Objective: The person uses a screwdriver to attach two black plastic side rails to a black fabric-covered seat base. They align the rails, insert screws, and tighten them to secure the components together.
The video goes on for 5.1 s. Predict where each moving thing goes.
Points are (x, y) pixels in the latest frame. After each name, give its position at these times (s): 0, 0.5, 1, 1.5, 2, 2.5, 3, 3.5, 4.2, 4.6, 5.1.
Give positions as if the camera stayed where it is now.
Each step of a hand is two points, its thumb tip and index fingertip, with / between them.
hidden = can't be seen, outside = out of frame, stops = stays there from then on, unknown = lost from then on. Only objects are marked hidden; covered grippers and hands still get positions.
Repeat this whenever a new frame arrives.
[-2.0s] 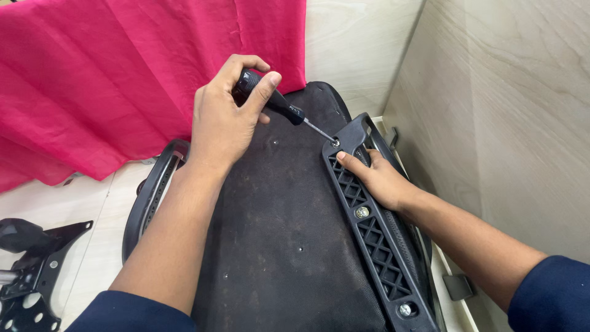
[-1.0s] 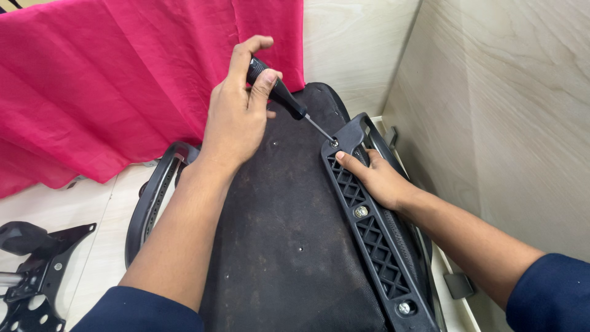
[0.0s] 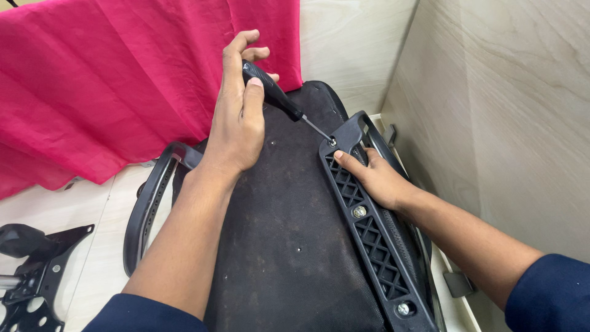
black-handled screwdriver: (286, 105) (283, 109) (280, 113) (285, 110) (284, 107) (283, 110) (284, 110) (281, 113) stops
left hand: (259, 64)/(254, 21) (273, 83)/(264, 46) (265, 98)/(260, 86) (276, 84)/(260, 86) (265, 77)/(256, 70) (259, 91)/(229, 40) (275, 89)/(258, 68) (266, 92)/(254, 83) (268, 87)/(257, 82) (264, 82)/(254, 50) (255, 85)/(239, 39)

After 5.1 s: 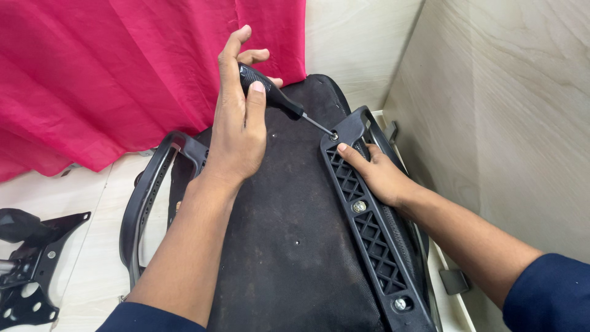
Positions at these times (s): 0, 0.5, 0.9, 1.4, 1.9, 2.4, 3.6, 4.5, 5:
left hand: (261, 76)/(246, 27) (272, 72)/(250, 27) (270, 77)/(258, 76) (263, 77)/(243, 43) (251, 75)/(230, 28) (253, 77)/(237, 33) (267, 72)/(254, 47) (247, 88)/(227, 49) (253, 83)/(238, 39)

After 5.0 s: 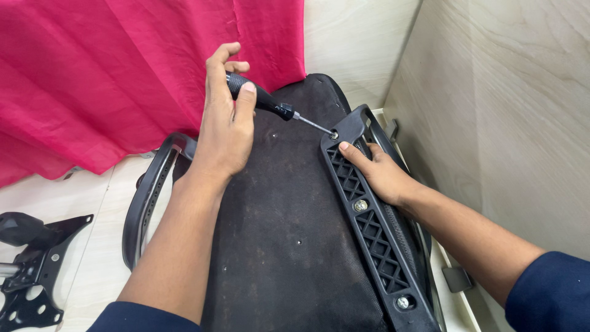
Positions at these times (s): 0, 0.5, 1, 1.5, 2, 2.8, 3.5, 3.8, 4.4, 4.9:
left hand: (250, 82)/(235, 38) (272, 72)/(259, 59) (262, 69)/(253, 50) (255, 72)/(249, 38) (268, 79)/(256, 70) (249, 75)/(232, 25) (241, 81)/(241, 46) (256, 72)/(249, 81) (262, 71)/(249, 75) (254, 65)/(251, 38)

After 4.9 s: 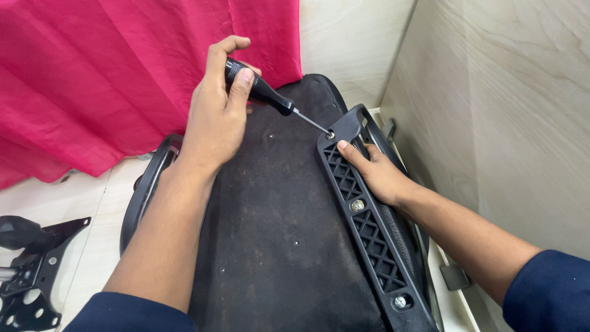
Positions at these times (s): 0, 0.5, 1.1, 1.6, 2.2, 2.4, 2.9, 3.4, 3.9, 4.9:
left hand: (250, 67)/(247, 40) (241, 69)/(239, 31) (258, 57)/(254, 40) (260, 69)/(252, 79) (252, 80)/(240, 94) (238, 87)/(239, 69) (252, 77)/(238, 95) (249, 74)/(241, 83) (245, 63)/(252, 38) (246, 53)/(250, 19)

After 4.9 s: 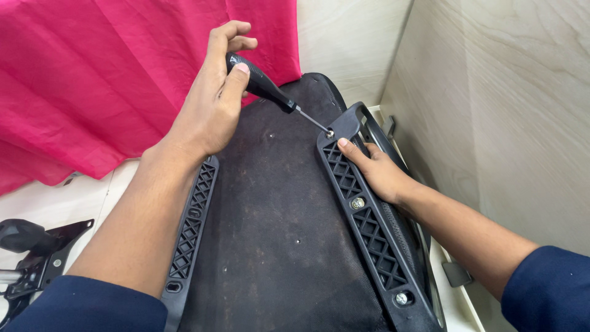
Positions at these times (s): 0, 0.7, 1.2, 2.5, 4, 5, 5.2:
left hand: (245, 49)/(248, 17) (249, 57)/(250, 34) (257, 63)/(257, 52) (265, 58)/(262, 59) (266, 68)/(251, 50) (264, 61)/(256, 63) (262, 49)/(257, 24)

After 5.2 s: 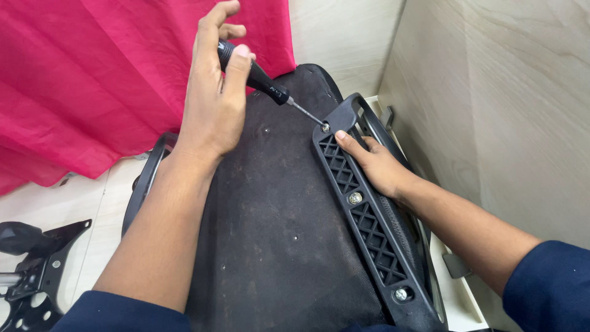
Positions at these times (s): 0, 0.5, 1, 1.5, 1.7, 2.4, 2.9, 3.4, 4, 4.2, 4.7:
black-handled screwdriver: (270, 89) (267, 92) (266, 92) (267, 93) (267, 90) (264, 94) (266, 93) (247, 111) (305, 133) stops
left hand: (246, 40)/(240, 13) (249, 50)/(238, 53) (249, 58)/(233, 71) (246, 60)/(237, 56) (240, 44)/(225, 21) (216, 46)/(217, 31) (242, 53)/(228, 42) (219, 50)/(216, 33) (322, 136)/(315, 124) (317, 140)/(312, 127) (322, 130)/(318, 126)

